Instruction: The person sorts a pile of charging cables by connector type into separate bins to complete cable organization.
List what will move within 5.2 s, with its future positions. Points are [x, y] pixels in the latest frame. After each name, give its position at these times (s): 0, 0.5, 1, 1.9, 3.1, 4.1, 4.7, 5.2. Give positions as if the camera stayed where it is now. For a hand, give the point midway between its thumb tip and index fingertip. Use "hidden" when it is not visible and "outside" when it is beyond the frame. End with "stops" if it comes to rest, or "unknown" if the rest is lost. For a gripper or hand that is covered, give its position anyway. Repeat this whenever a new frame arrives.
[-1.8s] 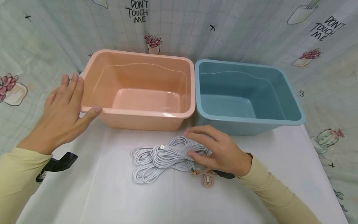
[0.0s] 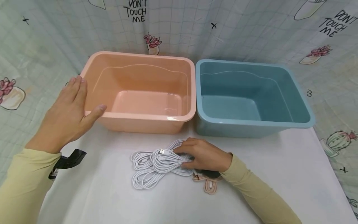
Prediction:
coiled white USB cable: [179, 160] [179, 160] [177, 161] [180, 157] [184, 157] [182, 123] [175, 104] [167, 87]
right hand: [176, 161] [176, 162] [173, 163] [176, 159] [182, 157] [178, 124] [170, 105] [162, 86]

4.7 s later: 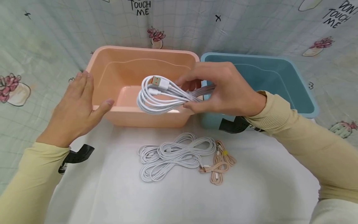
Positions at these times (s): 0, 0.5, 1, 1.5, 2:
coiled white USB cable: [186, 96] [176, 80] [167, 67] [160, 61] [156, 63]
right hand: [180, 98] [171, 79] [162, 66] [153, 60] [149, 63]

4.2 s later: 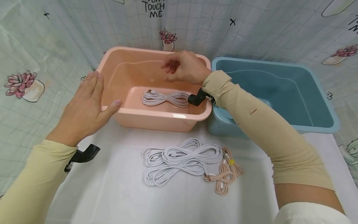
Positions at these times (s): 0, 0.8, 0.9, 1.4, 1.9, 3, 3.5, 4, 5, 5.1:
right hand: [162, 74] [159, 76] [159, 78] [160, 94] [164, 119] [173, 154] [172, 153] [174, 152] [181, 155] [181, 155]

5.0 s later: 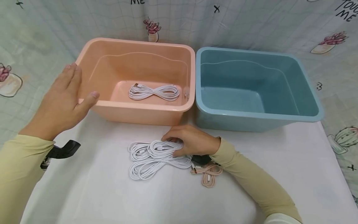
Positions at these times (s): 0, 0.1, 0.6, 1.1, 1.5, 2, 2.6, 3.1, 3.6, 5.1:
coiled white USB cable: [176, 149] [176, 149] [177, 149] [177, 150] [175, 150] [174, 149] [168, 148] [165, 142] [158, 140] [139, 92]
right hand: [166, 149] [167, 149] [168, 150] [168, 150] [168, 146] [167, 146] [162, 145] [160, 138] [156, 136] [144, 87]

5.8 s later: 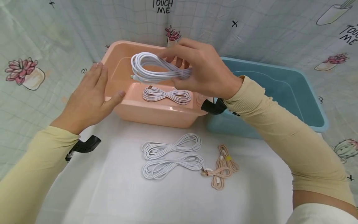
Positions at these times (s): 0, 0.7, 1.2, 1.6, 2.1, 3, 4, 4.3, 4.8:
coiled white USB cable: [175, 72] [166, 63] [164, 67] [163, 75] [166, 77] [166, 77] [170, 100] stops
right hand: [166, 68] [156, 56] [154, 62] [155, 71] [157, 74] [158, 72] [153, 65] [152, 70] [156, 83]

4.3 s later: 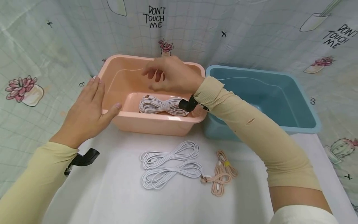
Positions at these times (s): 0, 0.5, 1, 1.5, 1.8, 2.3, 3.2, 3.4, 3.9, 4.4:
right hand: [146, 80] [149, 94] [153, 109] [158, 123] [159, 136] [161, 152] [167, 157] [167, 159] [169, 165] [171, 170]

